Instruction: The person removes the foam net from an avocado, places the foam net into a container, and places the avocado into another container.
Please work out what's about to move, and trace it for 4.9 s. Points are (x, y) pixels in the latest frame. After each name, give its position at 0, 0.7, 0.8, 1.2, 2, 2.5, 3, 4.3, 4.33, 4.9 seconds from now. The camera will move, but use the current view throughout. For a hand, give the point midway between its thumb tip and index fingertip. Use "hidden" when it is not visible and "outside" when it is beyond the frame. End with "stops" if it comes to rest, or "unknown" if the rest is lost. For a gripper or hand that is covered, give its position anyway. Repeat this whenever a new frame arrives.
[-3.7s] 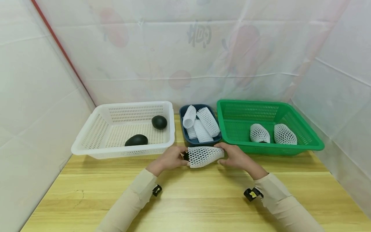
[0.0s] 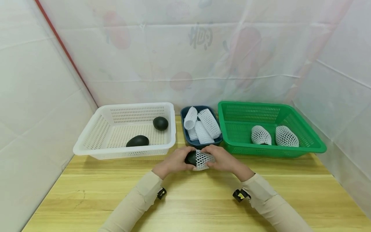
dark avocado: (195, 159) (187, 159) (186, 159) (185, 161) (176, 161) (167, 158) (163, 157) (152, 139) (152, 139) (148, 134)
white foam net: (204, 160) (212, 160) (213, 159) (212, 159) (212, 138) (212, 129) (207, 127) (205, 120) stops
left hand: (199, 160) (190, 161) (189, 162) (188, 163) (179, 163) (170, 160) (165, 159) (153, 140) (153, 139) (149, 134)
right hand: (206, 160) (215, 157) (216, 157) (214, 157) (212, 130) (211, 117) (212, 114) (197, 129) (196, 129) (186, 132)

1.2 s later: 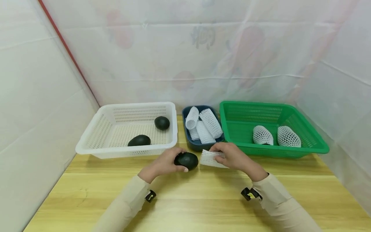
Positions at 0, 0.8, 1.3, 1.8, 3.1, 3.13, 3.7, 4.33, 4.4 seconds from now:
dark avocado: (186, 161) (177, 160) (169, 157) (164, 157) (153, 139) (153, 139) (149, 133) (146, 135) (145, 135)
white foam net: (213, 159) (214, 138) (213, 128) (209, 126) (206, 120) stops
left hand: (190, 163) (180, 163) (171, 159) (166, 159) (154, 139) (154, 139) (151, 134) (152, 136) (153, 136)
right hand: (215, 157) (213, 130) (213, 117) (214, 114) (198, 128) (197, 129) (188, 132) (183, 135) (184, 136)

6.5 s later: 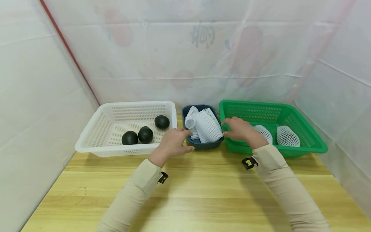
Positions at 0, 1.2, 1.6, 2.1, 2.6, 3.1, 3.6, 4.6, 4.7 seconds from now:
dark avocado: (264, 135) hidden hidden hidden (258, 135) (258, 135) (258, 135) (258, 132) (258, 130)
white foam net: (264, 133) (264, 133) (264, 133) (264, 133) (257, 133) (257, 134) (256, 134) (257, 131) (257, 129)
left hand: (195, 142) (207, 149) (211, 153) (215, 157) (218, 159) (220, 160) (221, 163) (220, 160) (220, 159)
right hand: (226, 130) (241, 130) (247, 131) (252, 132) (256, 132) (257, 133) (257, 134) (257, 132) (257, 131)

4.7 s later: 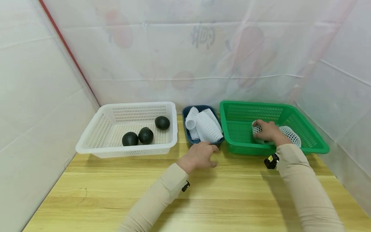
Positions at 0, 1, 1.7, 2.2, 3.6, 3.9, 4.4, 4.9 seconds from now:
dark avocado: (259, 131) (254, 125) (248, 124) (243, 125) (227, 130) (223, 133) (215, 140) (211, 147)
white foam net: (257, 130) (253, 124) (246, 122) (241, 123) (226, 127) (221, 130) (213, 138) (208, 145)
left hand: (221, 159) (217, 157) (211, 155) (207, 156) (198, 156) (197, 156) (192, 161) (185, 163)
right hand: (257, 131) (253, 127) (249, 128) (244, 131) (229, 134) (224, 138) (217, 147) (213, 153)

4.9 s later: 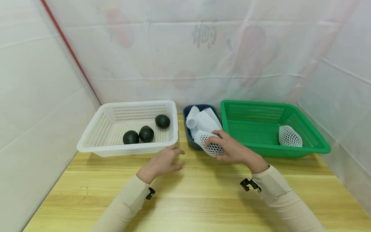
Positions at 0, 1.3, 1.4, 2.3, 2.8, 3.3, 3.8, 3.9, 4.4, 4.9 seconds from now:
dark avocado: (212, 146) (203, 156) stops
white foam net: (209, 144) (200, 154) (199, 156) (200, 158) (200, 158) (201, 158) (203, 158) stops
left hand: (186, 162) (172, 162) (172, 162) (173, 163) (181, 161) (185, 155) (188, 157) (188, 158) (193, 161) (193, 160)
right hand: (214, 152) (204, 163) (204, 164) (206, 162) (209, 161) (214, 161) (218, 159) stops

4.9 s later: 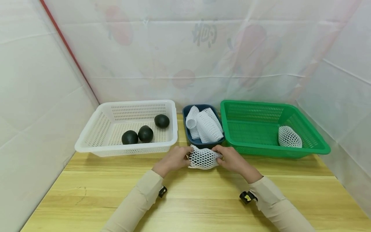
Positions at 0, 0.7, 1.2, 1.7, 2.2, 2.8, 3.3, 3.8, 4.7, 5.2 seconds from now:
dark avocado: (203, 159) (200, 158) (196, 157) (195, 158) (194, 159) (196, 160) (195, 159) (191, 160) (195, 160) (190, 161)
right hand: (217, 157) (221, 158) (225, 157) (225, 157) (223, 157) (209, 160) (210, 160) (214, 160) (208, 162) (212, 161)

